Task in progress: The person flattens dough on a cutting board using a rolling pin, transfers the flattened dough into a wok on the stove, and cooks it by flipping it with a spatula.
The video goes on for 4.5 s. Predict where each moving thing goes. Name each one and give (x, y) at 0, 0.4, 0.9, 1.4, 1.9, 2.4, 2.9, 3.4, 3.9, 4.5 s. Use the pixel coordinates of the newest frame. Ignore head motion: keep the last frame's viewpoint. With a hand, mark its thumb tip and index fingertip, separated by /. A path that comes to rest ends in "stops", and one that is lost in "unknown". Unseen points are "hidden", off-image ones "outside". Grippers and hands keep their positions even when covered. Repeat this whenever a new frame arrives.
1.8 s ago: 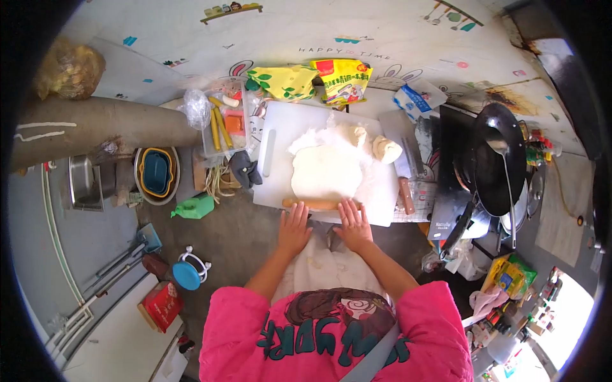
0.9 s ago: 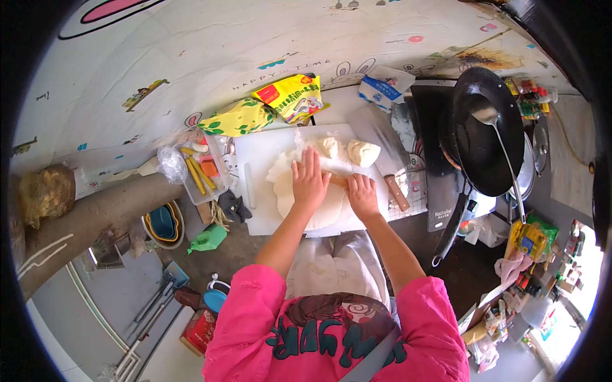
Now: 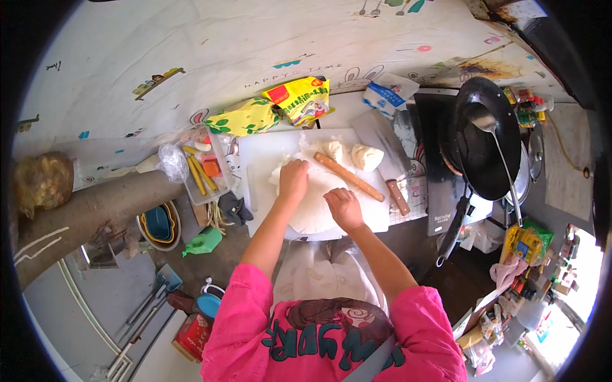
flat round dough sheet: (312, 202) (310, 206) (307, 213) (305, 223) (298, 237) (305, 223) (313, 215) (321, 249) (332, 309) (454, 303)
left hand: (306, 175)/(306, 171) (307, 183)/(306, 181) (295, 196)/(299, 189) (287, 217)/(291, 210) (280, 238)/(283, 230) (278, 221)/(282, 214) (294, 240)/(295, 235) (288, 231)/(288, 227) (401, 277)/(384, 264) (477, 276)/(472, 261)
right hand: (328, 201)/(327, 198) (319, 193)/(318, 172) (315, 200)/(318, 197) (320, 225)/(319, 219) (323, 247)/(317, 240) (334, 231)/(331, 224) (335, 240)/(333, 235) (351, 233)/(353, 223) (362, 236)/(370, 211) (504, 212)/(511, 202)

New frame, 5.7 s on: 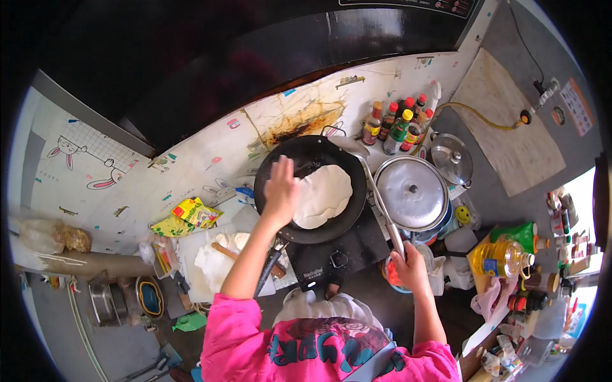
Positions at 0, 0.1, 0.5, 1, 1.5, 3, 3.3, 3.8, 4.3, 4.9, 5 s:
flat round dough sheet: (322, 197) (322, 197) (310, 201) (301, 202) (293, 205) (292, 193) (295, 192) (309, 187) stops
long metal spatula: (378, 196) (374, 196) (352, 217) (355, 228) (351, 226) (339, 216) (356, 222) (372, 226) (372, 220) stops
left hand: (297, 180)/(288, 160) (268, 187)/(260, 166) (244, 239)/(238, 216) (241, 258)/(237, 236) (255, 263)/(255, 255) (255, 268)/(255, 259) (267, 244)/(268, 238) (289, 219)/(288, 218) (308, 209)/(308, 210) (299, 219)/(300, 220) (297, 216)/(299, 215)
right hand: (393, 252)/(398, 255) (392, 253)/(399, 253) (380, 263)/(389, 261) (387, 277)/(396, 270) (385, 279)/(395, 271) (364, 261)/(374, 254) (385, 268)/(395, 260) (410, 277)/(419, 268) (405, 263)/(415, 258) stops

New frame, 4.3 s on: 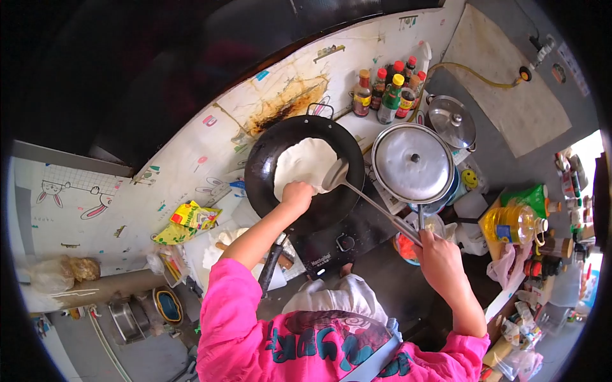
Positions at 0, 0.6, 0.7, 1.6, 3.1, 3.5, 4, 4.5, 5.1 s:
flat round dough sheet: (305, 167) (305, 171) (303, 172) (313, 178) (284, 197) (285, 201) (273, 203) (279, 197) (281, 196)
long metal spatula: (373, 202) (370, 203) (369, 203) (362, 224) (352, 231) (325, 210) (319, 233) (326, 216) (353, 189)
left hand: (305, 195)/(305, 196) (297, 208)/(298, 208) (293, 205)/(296, 204) (291, 200)/(302, 192) (248, 229)/(253, 218) (233, 263)/(235, 256) (237, 279)/(237, 277) (237, 279)/(239, 275) (268, 271)/(273, 272)
right hand: (414, 247)/(425, 240) (412, 241)/(423, 236) (415, 245)/(424, 239) (411, 264)/(420, 259) (404, 276)/(414, 265) (357, 275)/(355, 279) (355, 287)/(364, 279) (355, 275)/(369, 268) (373, 259)/(385, 260)

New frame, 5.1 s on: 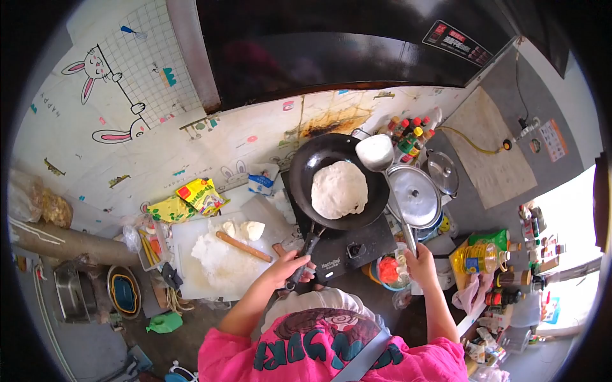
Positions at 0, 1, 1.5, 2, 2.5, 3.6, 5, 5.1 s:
flat round dough sheet: (339, 189) (331, 190) (327, 190) (326, 186) (332, 187) (330, 189) (344, 192) (345, 192)
long metal spatula: (394, 196) (391, 200) (379, 213) (358, 210) (388, 193) (375, 199) (405, 190) (405, 191)
left hand: (308, 256)/(309, 259) (290, 259)/(298, 262) (263, 265)/(271, 268) (261, 267)/(268, 269) (259, 267)/(265, 269) (272, 271)/(277, 272) unknown
right hand: (403, 251)/(409, 253) (426, 221)/(439, 223) (411, 201)/(431, 211) (386, 204)/(396, 222) (424, 205)/(438, 206) (416, 207)/(431, 209) (436, 225)/(435, 225) (434, 228)/(434, 229)

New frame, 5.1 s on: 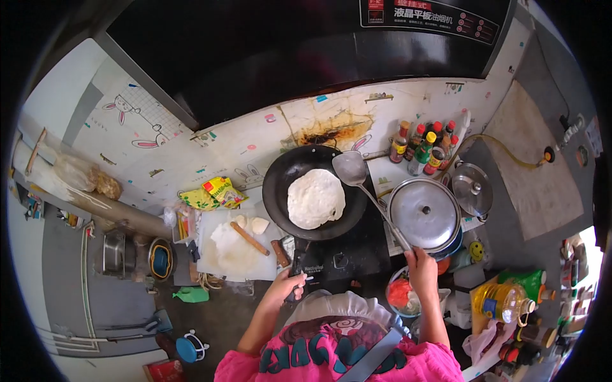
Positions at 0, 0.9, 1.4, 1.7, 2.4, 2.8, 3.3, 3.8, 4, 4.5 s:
flat round dough sheet: (316, 199) (311, 200) (310, 201) (310, 201) (297, 195) (301, 190) (303, 191) (316, 188) (318, 187) (330, 142)
long metal spatula: (378, 203) (366, 211) (353, 207) (357, 201) (315, 228) (328, 217) (350, 207) (368, 207) (358, 207) (365, 190)
left hand: (305, 275)/(300, 276) (308, 281)/(302, 277) (300, 275)/(296, 274) (293, 270)/(294, 272) (262, 271)/(270, 272) (261, 267)/(269, 268) (264, 270)/(272, 271) (269, 271)/(276, 272) (272, 272)/(279, 273) (279, 275)/(284, 276)
right hand: (408, 252)/(413, 254) (396, 257)/(404, 258) (388, 242)/(400, 245) (393, 229)/(409, 230) (342, 230)/(357, 238) (371, 224)/(385, 225) (383, 210)/(395, 208) (404, 227)/(413, 225) (382, 221)/(381, 233) (382, 237)/(389, 230)

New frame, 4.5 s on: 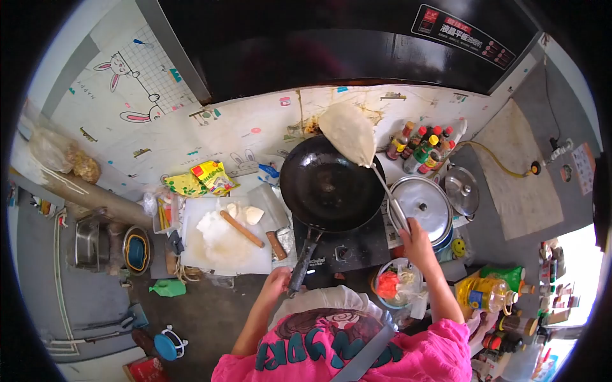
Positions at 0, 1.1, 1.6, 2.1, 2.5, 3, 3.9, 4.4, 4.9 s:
flat round dough sheet: (348, 134) (331, 184) stops
long metal spatula: (384, 184) (375, 194) (367, 198) (366, 202) (371, 197) (351, 190) (339, 223) (342, 220) (374, 192)
right hand: (400, 230)/(406, 224) (392, 249)/(400, 242) (384, 253)/(389, 247) (384, 257)/(389, 251) (389, 246)/(397, 236) (379, 228)/(383, 214) (369, 268)/(372, 258) (372, 268)/(377, 257) (397, 242)/(403, 231)

